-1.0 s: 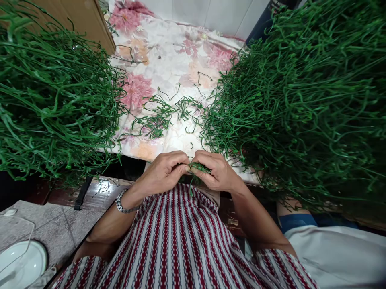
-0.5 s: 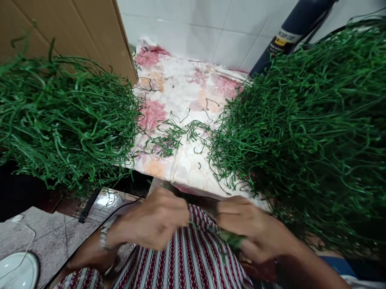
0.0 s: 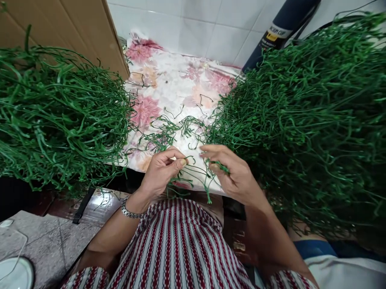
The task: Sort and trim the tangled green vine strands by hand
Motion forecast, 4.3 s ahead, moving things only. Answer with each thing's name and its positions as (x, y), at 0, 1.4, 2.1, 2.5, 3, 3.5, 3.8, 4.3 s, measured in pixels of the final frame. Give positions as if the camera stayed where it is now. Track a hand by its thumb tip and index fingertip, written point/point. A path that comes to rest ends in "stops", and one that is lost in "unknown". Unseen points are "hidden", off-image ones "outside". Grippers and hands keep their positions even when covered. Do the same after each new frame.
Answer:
small bunch of green vine strands: (202, 172) (196, 189) (195, 179) (191, 178) (214, 188) (189, 187) (186, 189) (189, 183)
left hand: (188, 160)/(185, 164) (193, 190)/(186, 194) (194, 168)/(183, 172) (191, 163)/(185, 168) (179, 146)/(172, 152) (189, 159)/(183, 166) (191, 158)/(185, 163) (189, 152)/(186, 158)
right hand: (208, 166)/(205, 168) (192, 188)/(199, 195) (202, 167)/(199, 170) (186, 176)/(189, 181) (211, 189)/(210, 193) (293, 125)/(325, 94) (318, 126)/(313, 116) (204, 182)/(198, 169)

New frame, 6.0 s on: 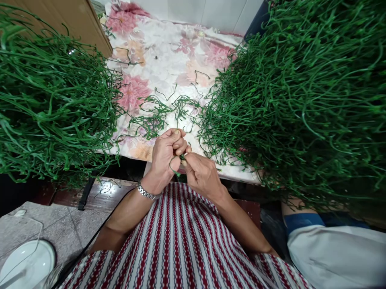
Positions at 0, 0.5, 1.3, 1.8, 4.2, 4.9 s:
small bunch of green vine strands: (182, 161) (189, 171) (220, 151) hidden hidden hidden
loose tangle of green vine strands: (153, 120) (153, 120) (153, 120) (153, 120) (170, 149) (184, 149)
left hand: (182, 130)/(183, 134) (167, 104)/(167, 111) (166, 120)/(168, 128) (185, 128)/(187, 132) unknown
right hand: (185, 162)/(189, 172) (197, 176)/(197, 188) (221, 153)/(217, 152) unknown

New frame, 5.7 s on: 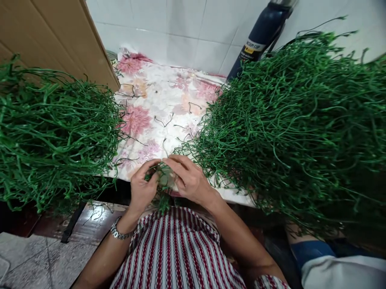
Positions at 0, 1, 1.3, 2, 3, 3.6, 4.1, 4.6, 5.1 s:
loose tangle of green vine strands: (163, 181) (174, 176) (178, 167) (192, 186) (179, 189) (171, 190) (174, 190) (181, 189) (183, 194)
left hand: (159, 171)/(160, 162) (155, 165)/(153, 157) (155, 169)/(160, 168) (182, 183)/(191, 178) (173, 187)/(180, 188) (163, 179)/(169, 183) (169, 178)/(171, 182) (177, 186)/(178, 194) (176, 193)/(174, 204)
right hand: (178, 172)/(165, 160) (189, 176)/(187, 183) (211, 178)/(210, 180) (191, 192)/(191, 175) (182, 190)/(180, 184) (175, 193)/(178, 170) (202, 181)/(196, 167) (183, 191)/(180, 182) (188, 191)/(188, 194)

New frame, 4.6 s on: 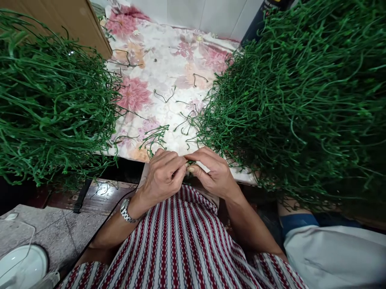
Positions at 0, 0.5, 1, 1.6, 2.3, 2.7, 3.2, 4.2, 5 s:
loose tangle of green vine strands: (188, 165) (189, 170) (186, 191) (183, 172) (181, 197) (176, 203) (173, 200) (170, 200) (178, 190)
left hand: (183, 163)/(183, 171) (181, 170)/(179, 180) (174, 190)/(171, 200) (184, 165)/(187, 166) (185, 190)/(169, 199) (181, 202)/(166, 209) (179, 191)/(169, 199) (180, 190)/(173, 197) (183, 187)/(170, 194)
right hand: (189, 168)/(186, 158) (194, 168)/(193, 171) (196, 191)/(200, 199) (182, 172)/(184, 162) (186, 192)/(195, 197) (187, 205)/(190, 205) (186, 191)/(185, 195) (187, 184)/(185, 192) (184, 189)/(195, 193)

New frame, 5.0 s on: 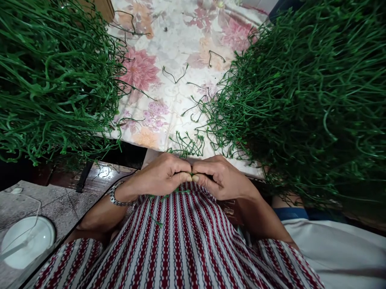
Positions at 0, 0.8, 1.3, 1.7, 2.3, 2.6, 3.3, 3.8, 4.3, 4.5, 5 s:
loose tangle of green vine strands: (188, 181) (178, 202) (187, 179) (188, 170) (200, 182) (219, 194) (234, 205) (248, 204) (257, 196) (263, 178) (195, 124)
left hand: (193, 177)/(179, 184) (194, 192)/(195, 198) (185, 145)/(192, 154) (189, 138)/(199, 144) (217, 157)/(222, 162) (245, 180)/(243, 183) (269, 184)/(256, 191) (283, 182)/(266, 189) (297, 163)/(284, 176) (294, 120)/(290, 140) (166, 102)/(174, 105)
right hand: (194, 179)/(205, 184) (209, 186)/(206, 193) (237, 162)/(227, 169) (228, 161)/(216, 158) (208, 177)/(207, 181) (219, 183)/(219, 189) (240, 189)/(233, 191) (250, 188)/(242, 191) (267, 183)/(256, 184) (282, 168)/(269, 167) (241, 120)/(234, 120)

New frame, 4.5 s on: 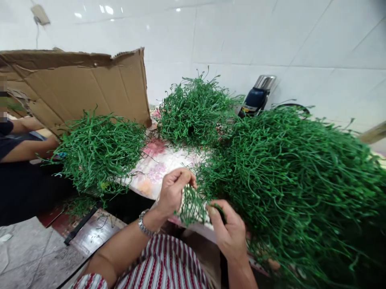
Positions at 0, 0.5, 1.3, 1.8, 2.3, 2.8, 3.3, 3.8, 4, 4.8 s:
loose tangle of green vine strands: (193, 206) (168, 175) (162, 184) (175, 188) (171, 190) (173, 194) (169, 199) (175, 196) (174, 197) (170, 199)
left hand: (189, 171)/(195, 181) (155, 162)/(159, 164) (158, 164)/(162, 165) (171, 186)/(176, 181) (172, 187)/(172, 189) (172, 192)/(172, 192) (171, 193)/(170, 193) (170, 192)/(172, 195) (168, 193)/(170, 198) (166, 193)/(167, 198)
right hand: (211, 206)/(207, 206) (192, 175)/(192, 176) (168, 196)/(167, 197) (172, 190)/(177, 198) (181, 191)/(179, 186) (175, 197)/(174, 186) (173, 197)/(172, 190) (168, 199)/(174, 197) (171, 200)/(175, 199) (179, 199)/(176, 203)

